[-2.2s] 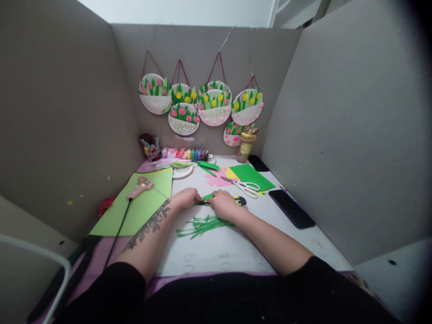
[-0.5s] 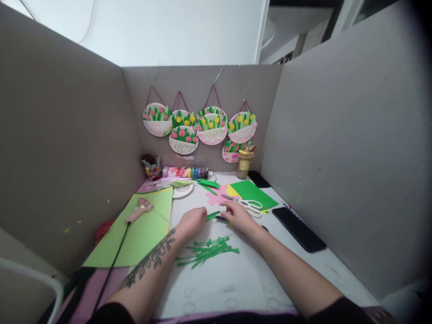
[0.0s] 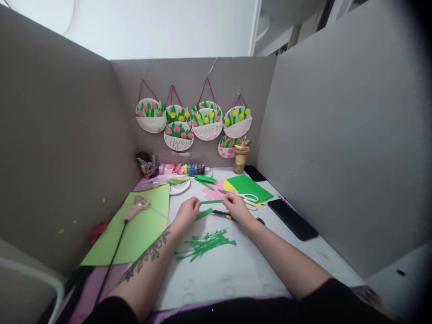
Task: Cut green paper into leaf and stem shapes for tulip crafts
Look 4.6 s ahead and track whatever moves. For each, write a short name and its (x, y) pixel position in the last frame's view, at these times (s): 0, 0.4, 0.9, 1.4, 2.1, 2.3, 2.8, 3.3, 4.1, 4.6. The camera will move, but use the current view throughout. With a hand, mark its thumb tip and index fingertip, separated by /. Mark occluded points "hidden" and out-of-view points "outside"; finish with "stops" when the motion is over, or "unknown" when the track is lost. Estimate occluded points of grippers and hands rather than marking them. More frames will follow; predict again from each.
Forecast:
white-handled scissors: (243, 198) (243, 198) (243, 198) (240, 198) (238, 198) (237, 197) (218, 205) (210, 213) stops
green paper strip: (211, 202) (205, 202) (201, 199) (196, 196) (193, 196) (192, 194) (184, 191) stops
left hand: (200, 202)/(201, 207) (211, 206)/(210, 205) (207, 203)/(204, 209) (201, 200)/(198, 206) (199, 199)/(196, 204) (199, 199)/(196, 202) (192, 193)/(191, 200) stops
right hand: (222, 198)/(225, 204) (217, 199)/(220, 205) (220, 200)/(222, 206) (248, 202)/(247, 200) (245, 203)/(246, 200) (245, 202)/(246, 199) (218, 219)/(215, 215) (210, 232)/(208, 226) stops

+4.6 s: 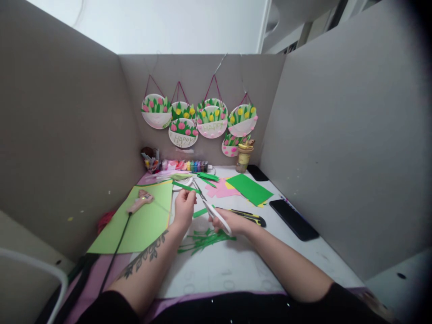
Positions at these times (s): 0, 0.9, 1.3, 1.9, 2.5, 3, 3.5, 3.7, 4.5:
green paper strip: (187, 187) (190, 185) (191, 185) (191, 185) (192, 184) (193, 186) (193, 187) (195, 189) (197, 191)
right hand: (211, 226)/(212, 223) (218, 224)/(216, 221) (218, 224)/(218, 221) (219, 225)/(218, 221) (221, 224)/(219, 221) stops

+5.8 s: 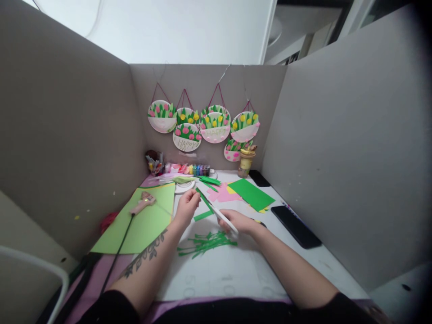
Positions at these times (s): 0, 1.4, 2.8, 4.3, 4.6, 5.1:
white-handled scissors: (217, 211) (221, 209) (231, 198) (212, 212) stops
green paper strip: (203, 199) (201, 203) (206, 198) (185, 185) stops
left hand: (200, 193)/(197, 201) (200, 198)/(196, 202) (212, 202)/(207, 197) (194, 190)/(193, 198) stops
right hand: (223, 227)/(222, 225) (228, 223)/(230, 222) (220, 209)/(223, 206) (210, 228)/(213, 227) stops

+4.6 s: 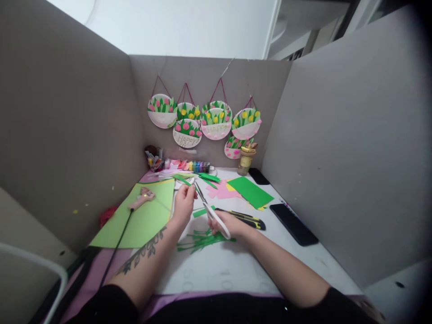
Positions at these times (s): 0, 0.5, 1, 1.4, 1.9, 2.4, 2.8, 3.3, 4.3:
green paper strip: (184, 181) (184, 181) (184, 181) (186, 181) (188, 181) (191, 182) (191, 182) (193, 183) (195, 186)

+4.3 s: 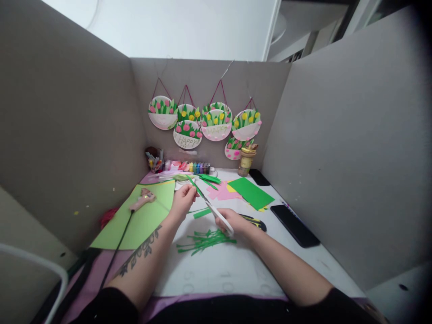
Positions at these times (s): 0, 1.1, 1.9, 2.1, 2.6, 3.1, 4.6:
white-handled scissors: (213, 209) (211, 209) (211, 209) (211, 209) (216, 204) (228, 202) (234, 199)
green paper strip: (196, 187) (196, 188) (197, 190) (197, 190) (197, 191) (204, 196) (221, 206)
left hand: (196, 189)/(196, 195) (196, 188)/(195, 195) (197, 190)/(196, 196) (197, 190)/(196, 196) (197, 191)/(195, 196) (204, 195)/(201, 201) (225, 214)/(222, 220)
right hand: (217, 224)/(218, 223) (212, 223)/(214, 223) (210, 223)/(214, 223) (210, 223)/(215, 223) (219, 216)/(223, 213) (235, 208)/(234, 204) (220, 206)/(221, 209)

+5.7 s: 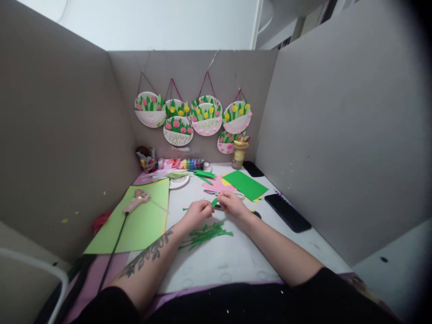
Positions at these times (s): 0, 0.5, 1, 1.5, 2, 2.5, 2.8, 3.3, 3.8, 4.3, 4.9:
green paper strip: (215, 202) (215, 204) (219, 198) (216, 200) (216, 199) (216, 199) (216, 198) stops
left hand: (210, 209)/(213, 214) (210, 210)/(214, 215) (208, 208)/(212, 214) (213, 205)/(212, 204) (213, 203)/(212, 205) (213, 202)/(210, 205) (212, 201)/(209, 205) (213, 203)/(211, 204) (213, 205)/(209, 209) stops
right hand: (217, 198)/(221, 203) (214, 199)/(221, 205) (224, 190)/(230, 193) (217, 194)/(224, 201) (213, 199)/(218, 203) (218, 195)/(221, 199) (220, 194)/(224, 197) (221, 190)/(227, 197) (211, 202)/(214, 205) (221, 194)/(226, 197) (226, 188)/(224, 189)

